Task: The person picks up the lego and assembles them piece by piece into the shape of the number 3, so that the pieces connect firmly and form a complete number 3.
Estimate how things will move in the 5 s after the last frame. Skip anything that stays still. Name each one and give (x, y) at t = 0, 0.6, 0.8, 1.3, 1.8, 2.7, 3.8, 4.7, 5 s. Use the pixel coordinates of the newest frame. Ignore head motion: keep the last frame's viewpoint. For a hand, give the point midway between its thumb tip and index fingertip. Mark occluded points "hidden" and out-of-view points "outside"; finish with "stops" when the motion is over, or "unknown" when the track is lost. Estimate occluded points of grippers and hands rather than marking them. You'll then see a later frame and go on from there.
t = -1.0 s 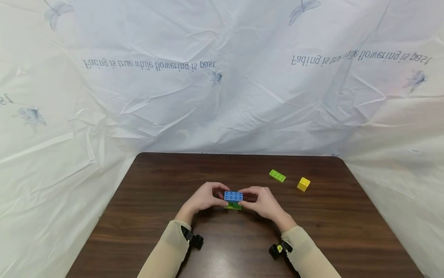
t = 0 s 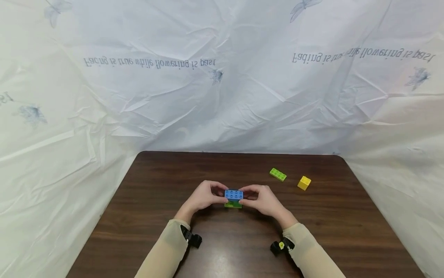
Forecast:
yellow lego brick: (305, 183) (305, 183) (305, 183) (305, 183) (305, 183) (303, 183) (303, 183) (297, 186) (294, 185)
right hand: (240, 198) (246, 196) (253, 194) (283, 185) (305, 180) (308, 182) (310, 186) (302, 189) (298, 189)

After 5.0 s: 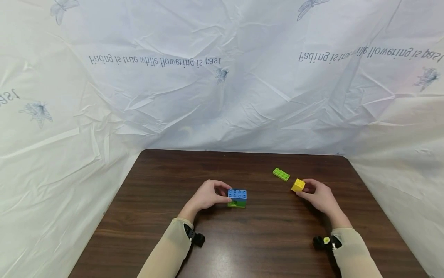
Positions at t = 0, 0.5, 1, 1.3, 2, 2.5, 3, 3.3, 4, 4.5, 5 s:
yellow lego brick: (298, 185) (289, 188) (278, 189) (273, 191) (264, 192) (260, 187) (253, 187) (251, 187) (246, 189) stops
right hand: (302, 189) (293, 190) (282, 192) (277, 194) (268, 195) (263, 191) (256, 191) (254, 190) (249, 192) stops

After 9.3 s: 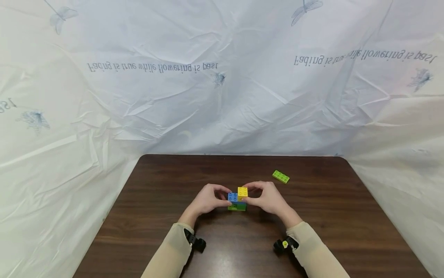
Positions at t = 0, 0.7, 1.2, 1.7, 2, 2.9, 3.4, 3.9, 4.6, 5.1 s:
right hand: (244, 196) (244, 197) (244, 196) (246, 195) (252, 194) (278, 183) (287, 177) stops

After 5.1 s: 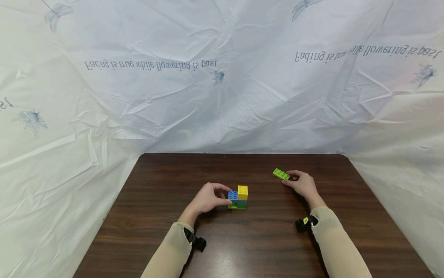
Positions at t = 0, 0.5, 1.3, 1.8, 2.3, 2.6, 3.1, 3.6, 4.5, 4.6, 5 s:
lime green lego plate: (281, 175) (281, 174) (281, 175) (280, 175) (270, 173) (259, 173) (249, 178) (242, 184) (239, 187) stops
right hand: (288, 178) (287, 178) (287, 179) (286, 178) (276, 178) (266, 179) (255, 183) (249, 187) (245, 190) stops

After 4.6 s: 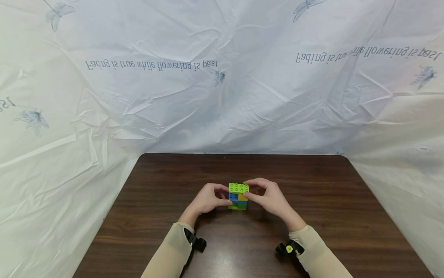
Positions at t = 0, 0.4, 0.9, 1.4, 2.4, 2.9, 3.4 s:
yellow lego brick: (242, 197) (242, 197) (242, 197) (242, 197) (244, 193) (245, 189) (247, 186)
lime green lego plate: (239, 188) (239, 189) (239, 188) (239, 189) (239, 185) (241, 180) (243, 179)
right hand: (245, 190) (244, 191) (245, 191) (245, 192) (248, 199) (249, 197) (251, 196)

